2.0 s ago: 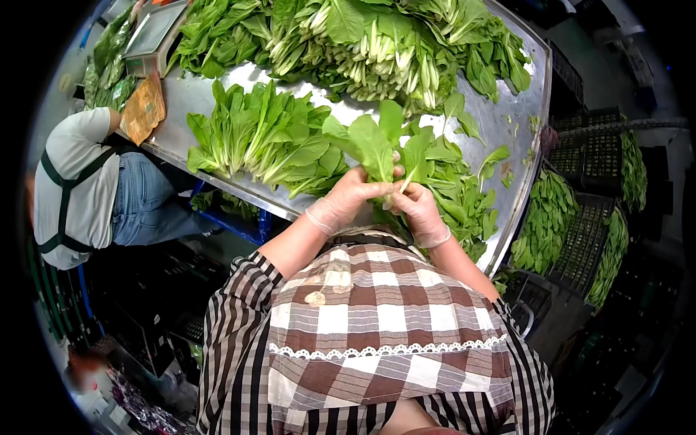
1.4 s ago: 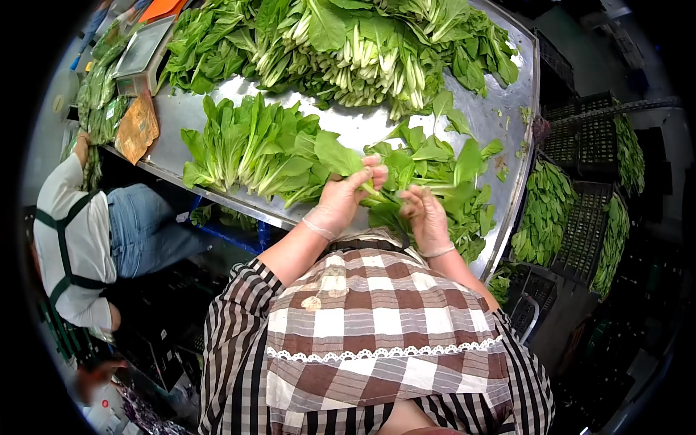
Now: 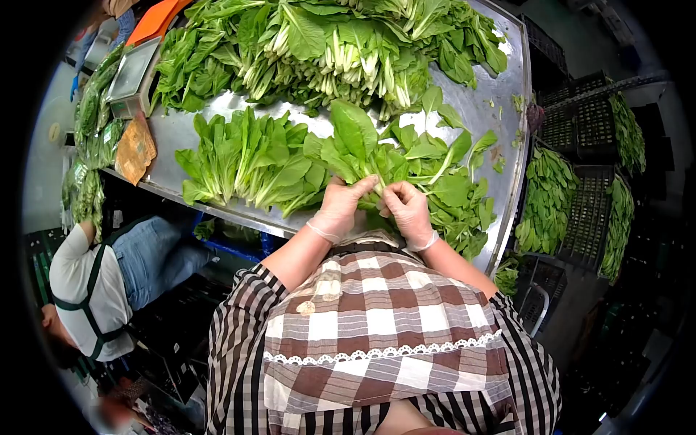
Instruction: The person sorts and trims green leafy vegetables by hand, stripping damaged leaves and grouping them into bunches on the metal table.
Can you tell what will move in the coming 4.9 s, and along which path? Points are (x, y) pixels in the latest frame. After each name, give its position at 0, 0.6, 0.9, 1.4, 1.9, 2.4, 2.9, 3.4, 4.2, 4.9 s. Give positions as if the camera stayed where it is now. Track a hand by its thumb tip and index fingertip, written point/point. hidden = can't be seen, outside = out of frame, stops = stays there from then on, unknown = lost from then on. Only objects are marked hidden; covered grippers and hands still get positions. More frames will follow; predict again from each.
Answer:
small bunch of leafy greens: (357, 147) (357, 148) (348, 149) (333, 151) (324, 147) (350, 144) (349, 149) (346, 146) (336, 156) (331, 148)
left hand: (373, 178)/(367, 168) (371, 184)/(372, 161) (370, 184)/(374, 163) (362, 174)/(361, 164) (358, 166)/(355, 158) (369, 174)/(364, 159) (364, 175)/(362, 161) (369, 175)/(363, 162) (361, 172)/(364, 167) (353, 165)/(359, 162)
right hand: (385, 192)/(384, 194) (389, 191)/(382, 190) (378, 197)/(381, 193) (389, 106)/(395, 105) (393, 128)/(391, 127) (377, 184)/(384, 178) (376, 188)/(380, 185) (371, 194)/(379, 188) (404, 191)/(401, 189) (407, 91)/(394, 101)

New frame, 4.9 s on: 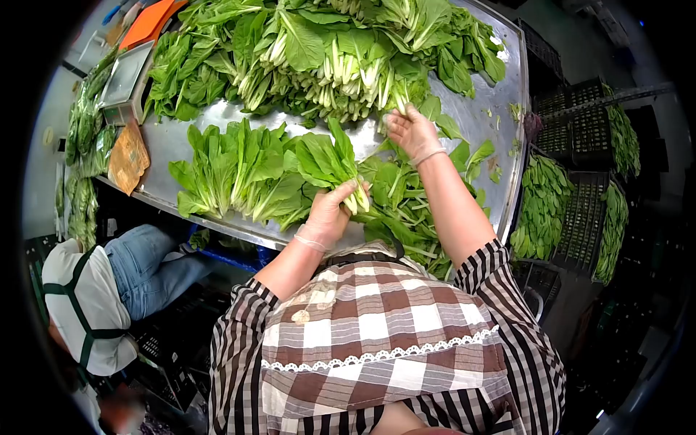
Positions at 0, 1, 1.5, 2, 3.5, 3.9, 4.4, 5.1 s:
small bunch of leafy greens: (329, 163) (334, 170) (341, 167) (349, 166) (218, 149) hidden hidden hidden
left hand: (352, 182)/(357, 177) (361, 191)/(359, 179) (365, 192)/(363, 178) (369, 193)/(367, 177) (227, 175)/(203, 156) (244, 169)/(220, 146) (242, 181)/(222, 146) (359, 181)/(352, 154)
right hand: (406, 103)/(392, 113) (402, 197)/(390, 199) (401, 194)/(399, 177) (376, 206)/(379, 187) (390, 217)/(392, 198) (399, 231)/(396, 216) (396, 199)/(400, 184) (389, 135)/(382, 148)

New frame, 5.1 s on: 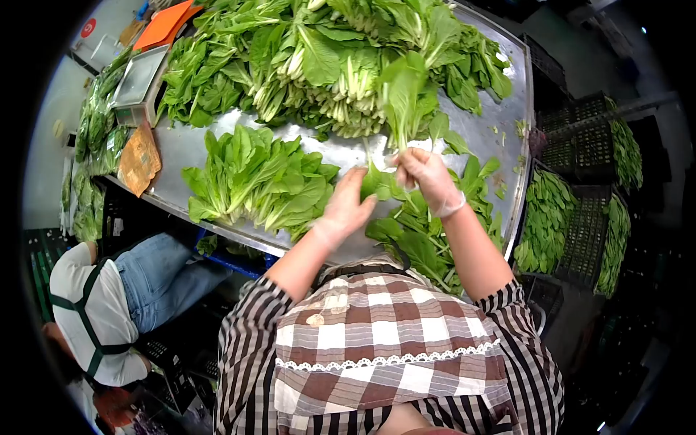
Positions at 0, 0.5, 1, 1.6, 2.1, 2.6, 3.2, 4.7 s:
small bunch of leafy greens: (405, 100) (400, 164) (349, 179) (332, 173) (361, 167) (358, 172) (352, 172) (371, 180)
left hand: (370, 195)/(364, 168) (397, 198)/(407, 185) (387, 193)/(382, 182) (364, 187)/(362, 177) (376, 185)/(376, 183) (371, 184)/(372, 185) (366, 186)/(367, 191) (390, 207)/(387, 198)
right hand: (401, 152)/(394, 164) (413, 207)/(398, 222) (430, 196)/(414, 197) (403, 131)/(404, 135) (407, 163)/(411, 161) (408, 171)/(411, 173) (407, 140)/(416, 143) (398, 222)/(395, 220)

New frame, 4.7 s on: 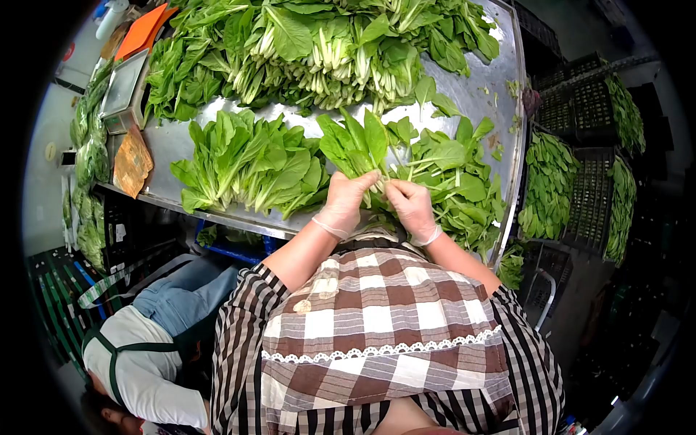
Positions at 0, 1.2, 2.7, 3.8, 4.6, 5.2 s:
small bunch of leafy greens: (355, 147) (326, 144) (316, 135) (349, 131) (326, 136) (335, 132)
left hand: (377, 173)/(373, 164) (349, 161)/(352, 150) (346, 151)/(346, 145) (369, 161)/(367, 150) (349, 160)/(352, 157) (366, 156)/(367, 153)
right hand: (386, 187)/(384, 187) (387, 177)/(389, 167) (373, 143)/(379, 143) (376, 165)/(384, 156) (398, 126)/(397, 125) (397, 139)/(395, 141)

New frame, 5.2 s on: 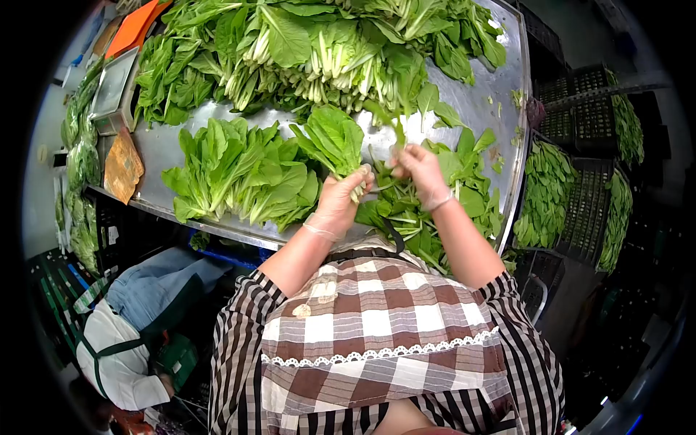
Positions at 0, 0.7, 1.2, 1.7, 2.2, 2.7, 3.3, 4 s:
small bunch of leafy greens: (332, 144) (332, 146) (333, 147) (346, 152) (340, 154) (355, 156) stops
left hand: (363, 170)/(364, 166) (363, 174)/(365, 170) (362, 173)/(364, 167) (367, 188)/(366, 174) (364, 185)/(359, 170) (372, 195)/(369, 179) (370, 193)/(367, 177) (371, 192)/(374, 176)
right hand: (396, 152)/(393, 153) (403, 104)/(407, 106) (393, 159)/(388, 163) (375, 197)/(376, 200) (373, 206)/(378, 203) (376, 204)/(377, 200) (376, 199)/(379, 191) (385, 191)/(387, 190)

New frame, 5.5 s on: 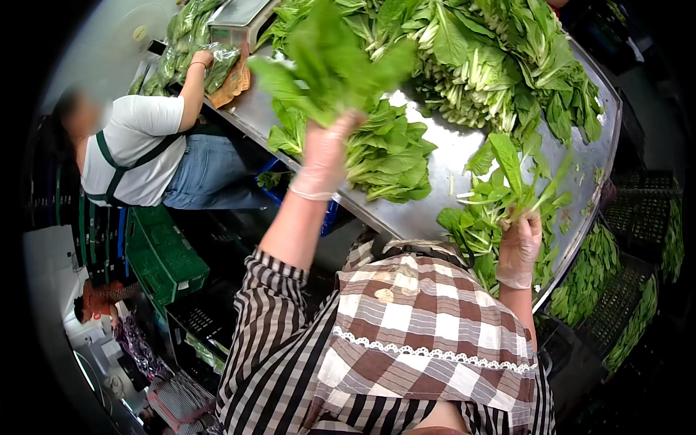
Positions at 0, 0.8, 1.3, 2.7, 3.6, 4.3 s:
small bunch of leafy greens: (329, 71) (301, 114) hidden hidden hidden hidden
stack of trimmed leafy greens: (370, 150) (370, 150) (363, 131) hidden outside hidden
left hand: (354, 112)/(349, 102) (293, 130)/(270, 124) (315, 89)/(304, 86) unknown
right hand: (520, 216)/(525, 215) (488, 219)/(493, 217) (486, 229)/(481, 229) unknown

